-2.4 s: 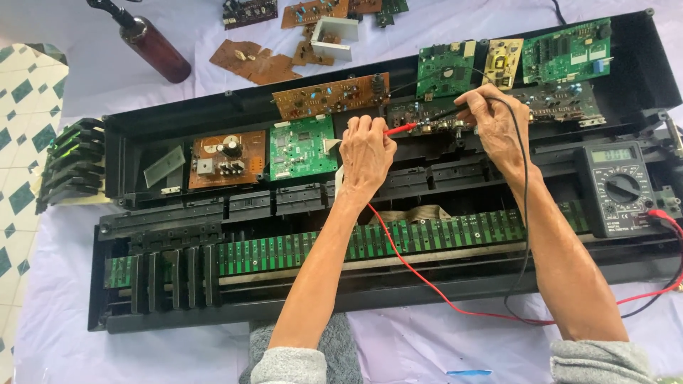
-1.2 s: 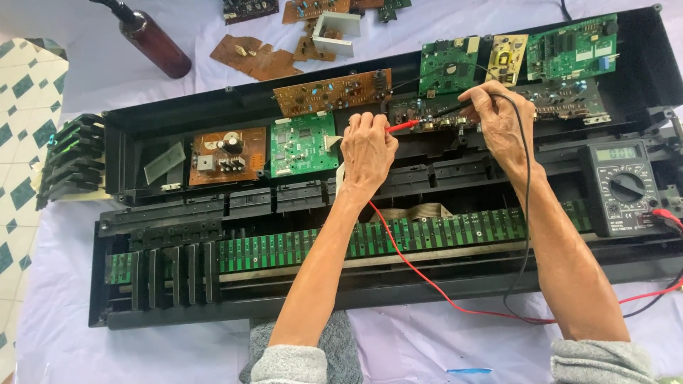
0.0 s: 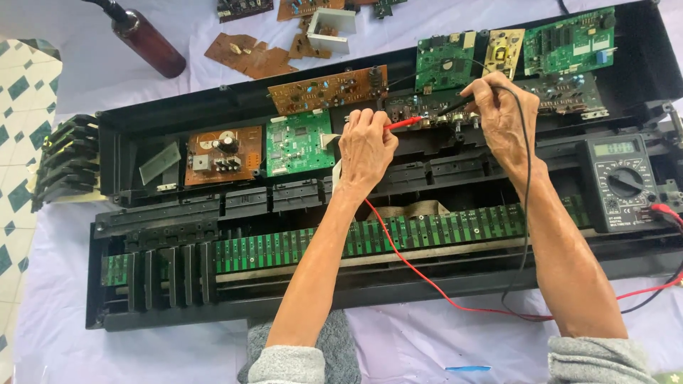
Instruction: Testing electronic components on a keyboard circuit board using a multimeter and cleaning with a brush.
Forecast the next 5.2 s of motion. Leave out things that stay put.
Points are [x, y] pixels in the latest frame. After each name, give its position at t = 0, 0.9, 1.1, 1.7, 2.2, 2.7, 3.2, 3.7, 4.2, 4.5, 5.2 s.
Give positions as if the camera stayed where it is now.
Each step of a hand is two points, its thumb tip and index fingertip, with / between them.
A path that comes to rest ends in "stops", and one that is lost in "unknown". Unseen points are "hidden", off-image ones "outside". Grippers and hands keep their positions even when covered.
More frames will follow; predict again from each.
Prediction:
black multimeter probe: [459, 103] [459, 106] [480, 98] [464, 107] [481, 97] [483, 91] [477, 93] [493, 85] [489, 87] [493, 87] [497, 88]
right hand: [475, 80]/[464, 95] [471, 84]/[468, 92] [495, 74]/[491, 85] [472, 84]/[475, 94] [490, 78]/[489, 88] [488, 74]/[489, 83] [478, 80]/[483, 86] [499, 68]/[497, 77] [501, 70]/[497, 79] [507, 66]/[504, 76] [512, 68]/[507, 80]

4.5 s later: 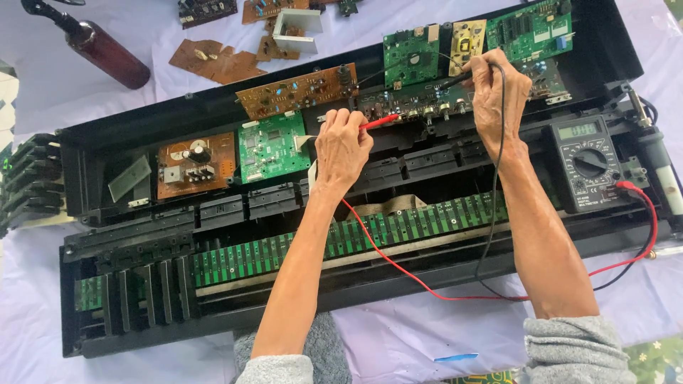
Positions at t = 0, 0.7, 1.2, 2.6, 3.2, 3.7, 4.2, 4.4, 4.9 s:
black multimeter probe: [458, 79] [462, 80] [474, 76] [459, 81] [460, 82] [457, 81] [436, 88] [439, 90] [423, 95]
right hand: [469, 58]/[467, 68] [474, 59]/[471, 72] [494, 50]/[486, 67] [469, 65]/[472, 71] [469, 66]/[472, 71] [467, 65]/[471, 70] [445, 83]/[444, 81] [446, 82]/[444, 85] [435, 91]/[431, 87]

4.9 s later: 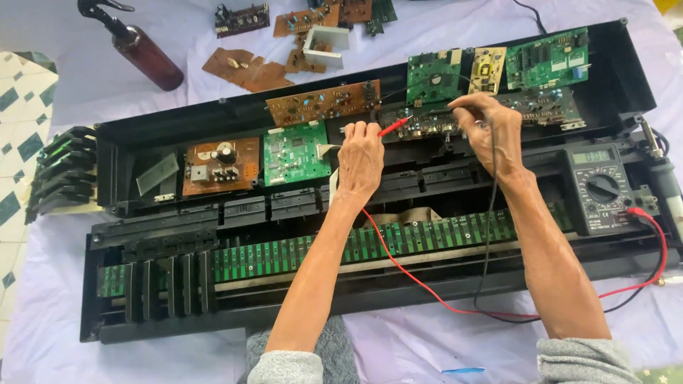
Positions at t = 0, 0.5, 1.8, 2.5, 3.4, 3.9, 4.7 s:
black multimeter probe: [443, 112] [432, 116] [423, 118] [452, 112] [477, 113] [485, 113] [573, 93]
right hand: [455, 109]/[451, 106] [448, 115]/[441, 110] [436, 120]/[430, 116] [471, 88]/[460, 104] [490, 85]/[485, 98] [492, 87]/[491, 96] [593, 56]/[588, 74]

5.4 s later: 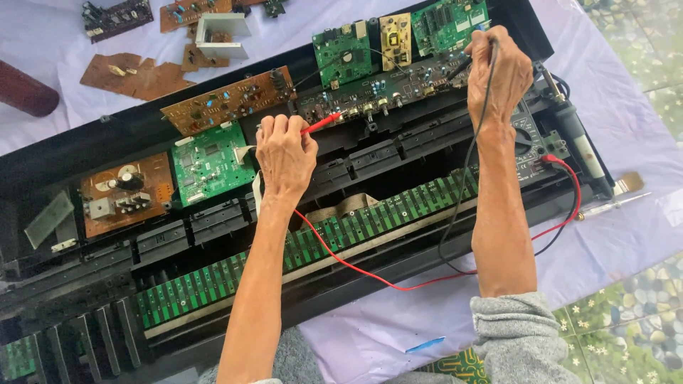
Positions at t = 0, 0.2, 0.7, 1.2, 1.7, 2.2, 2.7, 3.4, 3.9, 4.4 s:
red multimeter probe: [321, 124] [321, 124] [309, 121] [304, 119] [306, 124] [305, 123] [300, 122] [305, 127] stops
black multimeter probe: [461, 67] [458, 69] [361, 101] [342, 88] [357, 103] [354, 104] [350, 104] [361, 104] stops
left hand: [303, 135]/[301, 130] [303, 135]/[301, 131] [292, 135]/[290, 130] [288, 134]/[286, 130] stops
right hand: [473, 30]/[473, 53] [469, 32]/[469, 54] [390, 108]/[359, 96] [361, 104]/[355, 76] [379, 101]/[372, 97] [376, 102]/[368, 97] [370, 105]/[364, 98] [379, 97]/[372, 94] stops

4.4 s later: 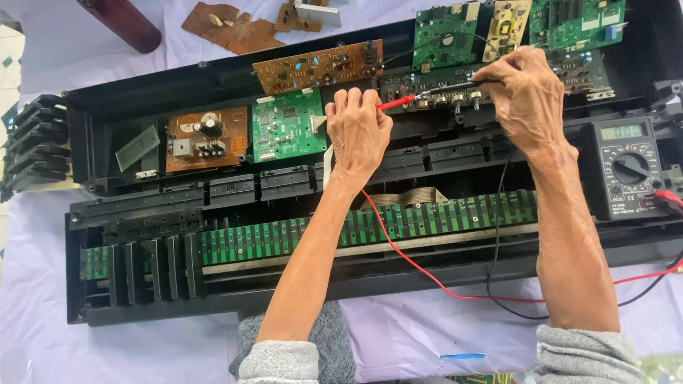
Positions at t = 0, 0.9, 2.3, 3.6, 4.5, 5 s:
red multimeter probe: [396, 103] [415, 90] [326, 167] [268, 148] [262, 150] [258, 147]
black multimeter probe: [461, 85] [474, 78] [417, 139] [314, 120] stops
left hand: [374, 112]/[374, 107] [395, 103]/[395, 99] [302, 177]/[305, 173] [253, 165]/[255, 160] [249, 166]/[247, 164] [247, 159]/[246, 161]
right hand: [484, 82]/[478, 76] [488, 82]/[481, 73] [439, 142]/[430, 130] [330, 118]/[323, 110] stops

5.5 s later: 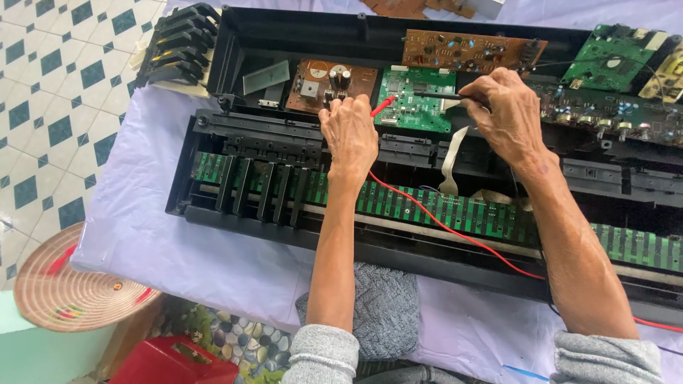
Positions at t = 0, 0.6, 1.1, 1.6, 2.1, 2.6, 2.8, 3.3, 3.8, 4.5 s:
red multimeter probe: [382, 107] [386, 106] [385, 109] [384, 108] [384, 108] [405, 117] [413, 117] [419, 114] [385, 101] [380, 93]
black multimeter probe: [444, 96] [438, 98] [440, 98] [439, 97] [434, 101] [468, 92] [475, 93] [475, 93] [474, 86] [440, 94]
left hand: [367, 116]/[367, 118] [375, 116]/[371, 113] [373, 119]/[370, 113] [372, 119]/[369, 111] [372, 116]/[369, 112] [388, 116]/[386, 118] [396, 118]/[394, 117] [400, 120]/[400, 112] [375, 109]/[369, 105] [370, 105]/[365, 102]
right hand: [466, 100]/[466, 93] [458, 102]/[458, 95] [461, 100]/[460, 92] [457, 100]/[459, 93] [455, 107]/[451, 98] [493, 83]/[490, 81] [499, 83]/[496, 81] [500, 75]/[499, 80] [494, 86]/[498, 80] [458, 95]/[459, 91]

